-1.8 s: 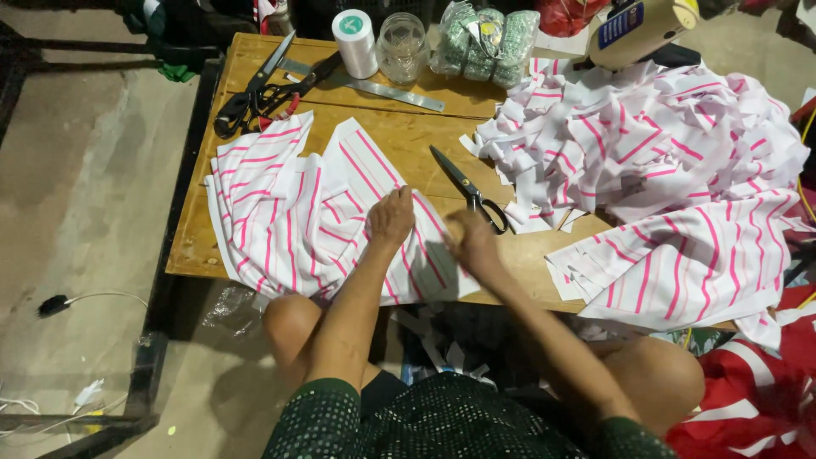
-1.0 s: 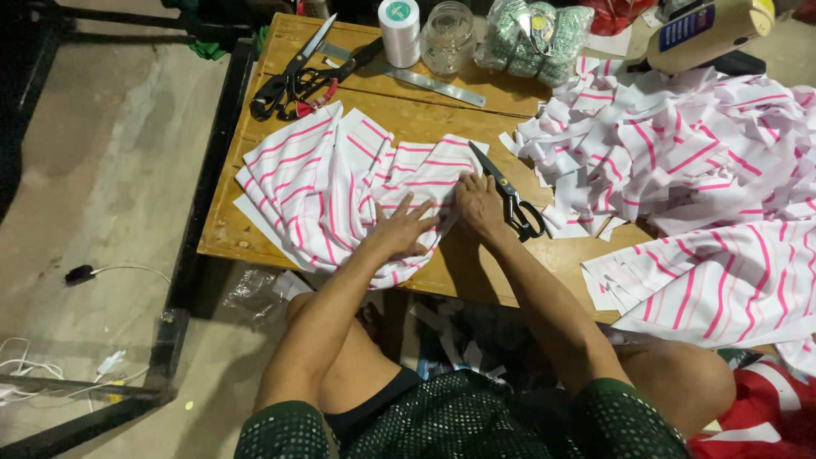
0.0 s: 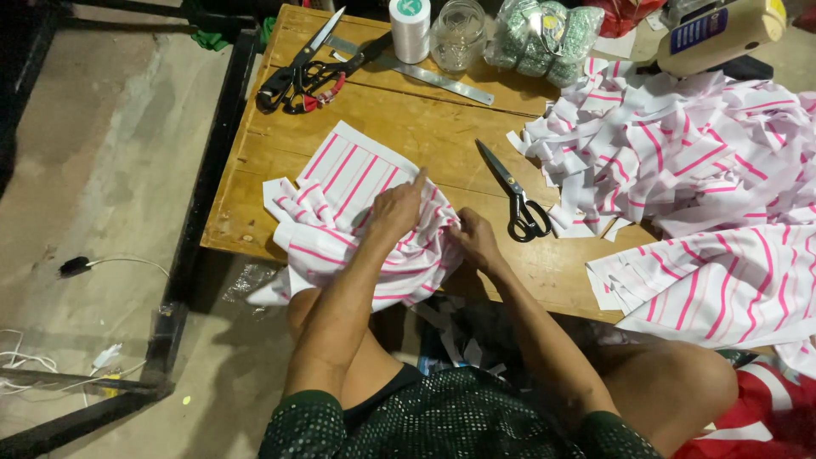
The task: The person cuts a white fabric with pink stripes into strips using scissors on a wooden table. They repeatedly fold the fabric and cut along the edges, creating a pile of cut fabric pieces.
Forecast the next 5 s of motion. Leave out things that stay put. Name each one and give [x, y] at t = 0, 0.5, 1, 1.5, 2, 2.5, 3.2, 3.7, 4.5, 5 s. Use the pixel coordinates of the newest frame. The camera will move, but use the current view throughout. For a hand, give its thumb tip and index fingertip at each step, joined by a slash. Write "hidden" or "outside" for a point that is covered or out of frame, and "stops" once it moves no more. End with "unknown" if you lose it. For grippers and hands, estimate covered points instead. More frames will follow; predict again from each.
white fabric panel with pink stripes: [363, 227] [404, 247] [376, 229] [373, 222] [373, 219] [353, 217] stops
black tailor's scissors: [516, 194] [516, 194] [516, 194] [516, 194] [516, 194] [516, 194] [516, 194] [516, 194] [517, 193] [553, 232]
left hand: [412, 206]/[421, 172] [372, 184]/[363, 180] [335, 167]/[329, 152] [356, 176]/[337, 139] [362, 178]/[341, 149] [449, 244]/[419, 193] [410, 214]/[383, 181] [413, 208]/[387, 176] [446, 237]/[409, 204] [443, 236]/[420, 214]
right hand: [451, 226]/[454, 222] [501, 260]/[492, 233] [510, 216]/[517, 191] [471, 248]/[470, 239] [456, 240]/[466, 205] [443, 254]/[461, 215] [435, 264]/[448, 221] [440, 277]/[455, 234] [523, 224]/[532, 210] [565, 250]/[560, 251]

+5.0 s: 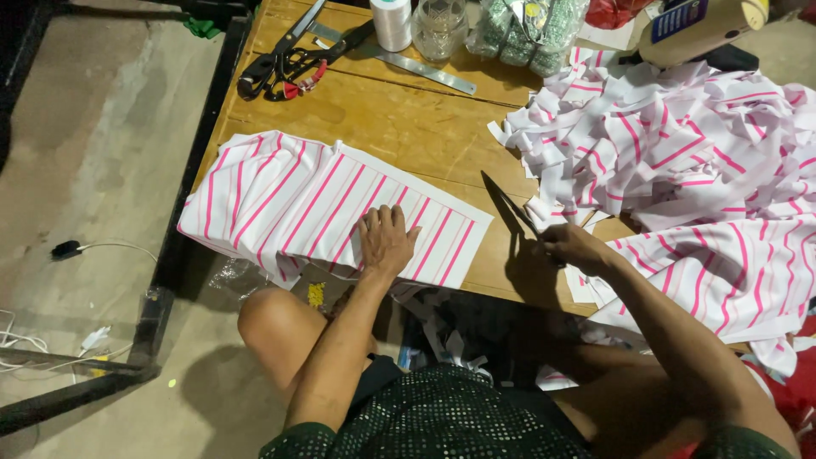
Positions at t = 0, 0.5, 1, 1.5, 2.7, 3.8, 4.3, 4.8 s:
black tailor's scissors: [529, 227] [545, 271] [525, 245] [526, 244] [493, 235] [461, 222] [448, 215] [434, 209]
left hand: [419, 229]/[396, 207] [446, 250]/[399, 211] [447, 253]/[400, 210] [448, 254]/[401, 211] [447, 258]/[400, 212] [448, 261]/[411, 212] [448, 262]/[415, 214] [447, 262]/[419, 217]
right hand: [542, 246]/[538, 247] [563, 303]/[574, 303] [547, 276]/[560, 274] [550, 270]/[562, 273] [526, 257]/[528, 265] [506, 244]/[501, 250] [492, 237]/[495, 242] [474, 226]/[479, 236]

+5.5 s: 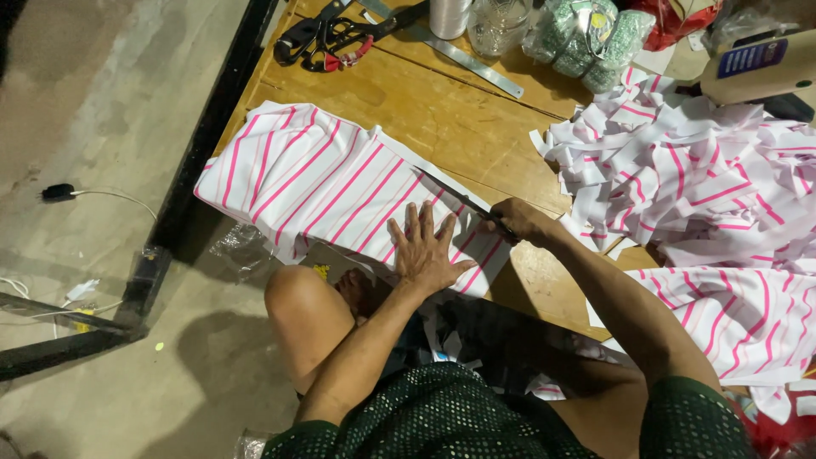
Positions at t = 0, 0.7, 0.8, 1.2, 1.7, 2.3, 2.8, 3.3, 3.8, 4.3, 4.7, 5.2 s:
white fabric panel with pink stripes: [354, 191] [354, 191] [354, 191] [353, 192] [366, 209] [412, 241] stops
black tailor's scissors: [468, 204] [450, 191] [443, 188] [453, 193] [496, 181] [540, 215] [541, 254] [527, 257] [519, 253] [504, 246] [491, 238] [480, 234]
left hand: [474, 266]/[452, 216] [472, 266]/[450, 227] [469, 267]/[449, 230] [472, 266]/[448, 231] [504, 297]/[494, 270] [396, 206]/[372, 180] [417, 207]/[384, 171] [415, 207]/[382, 171] [414, 207]/[381, 171] [414, 208]/[381, 172] [413, 208]/[381, 172] [400, 204]/[381, 173]
right hand: [488, 225]/[496, 234] [469, 211]/[476, 219] [464, 208]/[469, 218] [480, 223]/[479, 229] [481, 210]/[497, 200] [539, 239]/[557, 229] [556, 290]/[568, 285] [548, 281]/[557, 279] [542, 278]/[548, 280] [527, 267]/[534, 269] [512, 258]/[518, 260] [504, 259]/[509, 257]

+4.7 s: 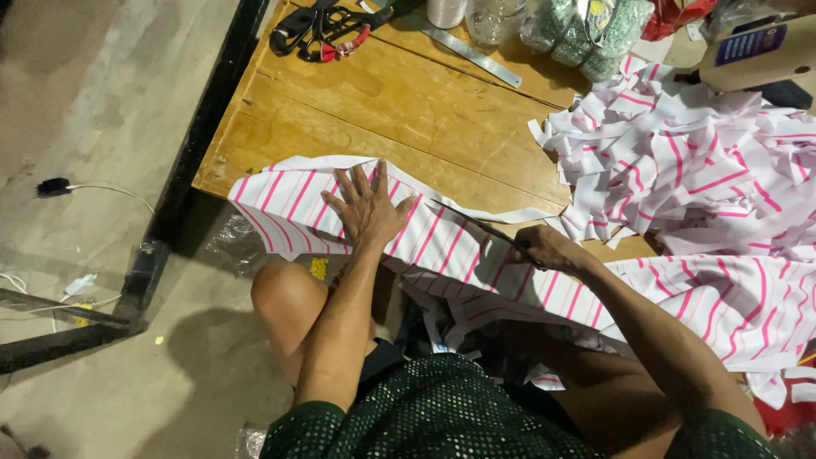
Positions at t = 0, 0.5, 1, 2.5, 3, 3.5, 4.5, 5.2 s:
white fabric panel with pink stripes: [411, 231] [411, 231] [411, 231] [399, 232] [392, 225] [394, 224] [392, 223] [387, 221]
black tailor's scissors: [490, 229] [478, 226] [468, 219] [499, 220] [480, 213] [510, 221] [490, 259] [482, 250]
left hand: [411, 200]/[379, 164] [399, 196]/[379, 165] [395, 197]/[380, 165] [414, 206]/[388, 166] [400, 190]/[375, 159] [406, 192]/[387, 159] stops
right hand: [510, 250]/[517, 252] [502, 251]/[508, 249] [497, 241]/[493, 244] [505, 259]/[518, 246] [474, 241]/[490, 226] [533, 266]/[529, 249] [514, 295]/[511, 280] [506, 279]/[497, 272]

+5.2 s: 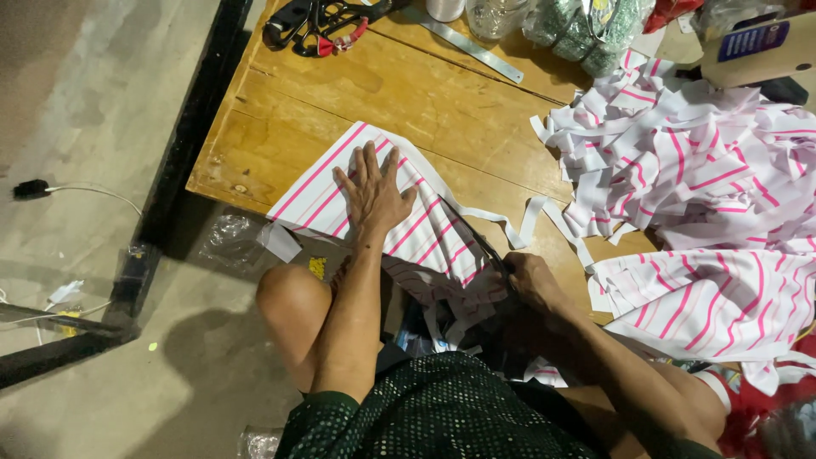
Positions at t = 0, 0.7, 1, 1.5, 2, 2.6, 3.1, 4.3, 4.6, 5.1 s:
black tailor's scissors: [486, 247] [466, 230] [460, 220] [450, 207] [439, 196] [437, 195] [431, 189] [413, 173] [406, 164] [409, 162]
left hand: [413, 193]/[393, 151] [418, 197]/[393, 153] [416, 196]/[392, 153] [412, 188]/[385, 151] [409, 186]/[384, 151] [385, 175]/[371, 156] stops
right hand: [510, 276]/[500, 268] [495, 266]/[483, 260] [486, 257]/[474, 255] [475, 239]/[469, 244] [463, 226]/[456, 233] [458, 228]/[451, 234] [454, 216]/[448, 225] [422, 200]/[431, 211] [427, 191]/[425, 202] [416, 189]/[429, 201]

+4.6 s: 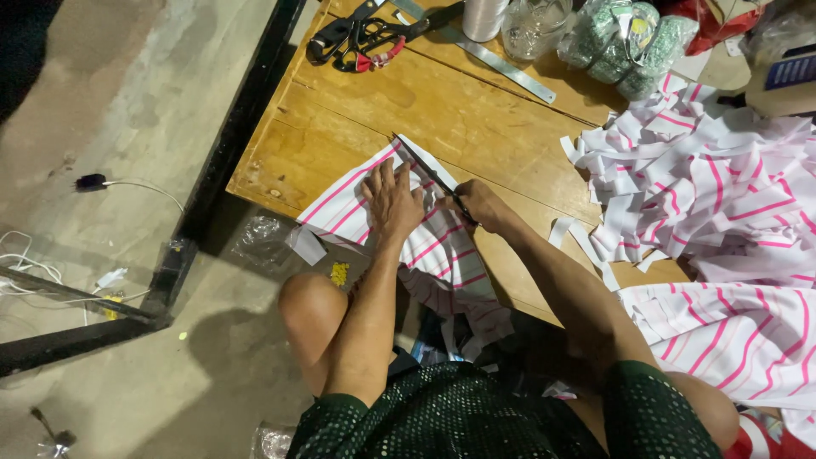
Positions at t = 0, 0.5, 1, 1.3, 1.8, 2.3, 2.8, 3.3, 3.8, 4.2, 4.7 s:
white fabric panel with pink stripes: [408, 229] [408, 229] [408, 229] [408, 229] [408, 229] [408, 229] [408, 229] [408, 229] [411, 222] [420, 216] [438, 218]
black tailor's scissors: [437, 179] [440, 176] [436, 173] [436, 175] [499, 156] [510, 162] [517, 165] stops
narrow white fabric strip: hidden hidden hidden hidden [471, 203] [471, 203] [462, 213] [770, 136] hidden hidden hidden
left hand: [419, 191]/[407, 166] [420, 191]/[407, 166] [421, 191]/[406, 165] [419, 191]/[405, 166] [421, 191]/[405, 164] [421, 190]/[405, 164] [422, 189]/[407, 164] [422, 187]/[408, 162] [420, 188]/[407, 164] [471, 273]/[475, 264] [472, 210]/[460, 175]
right hand: [456, 205]/[453, 217] [445, 203]/[457, 216] [454, 202]/[450, 210] [456, 204]/[449, 210] [522, 187]/[521, 172] [532, 203]/[531, 180] [476, 255]/[467, 234] [772, 139]/[790, 119] [451, 276]/[454, 255] [463, 218]/[460, 190] [476, 244]/[479, 226]

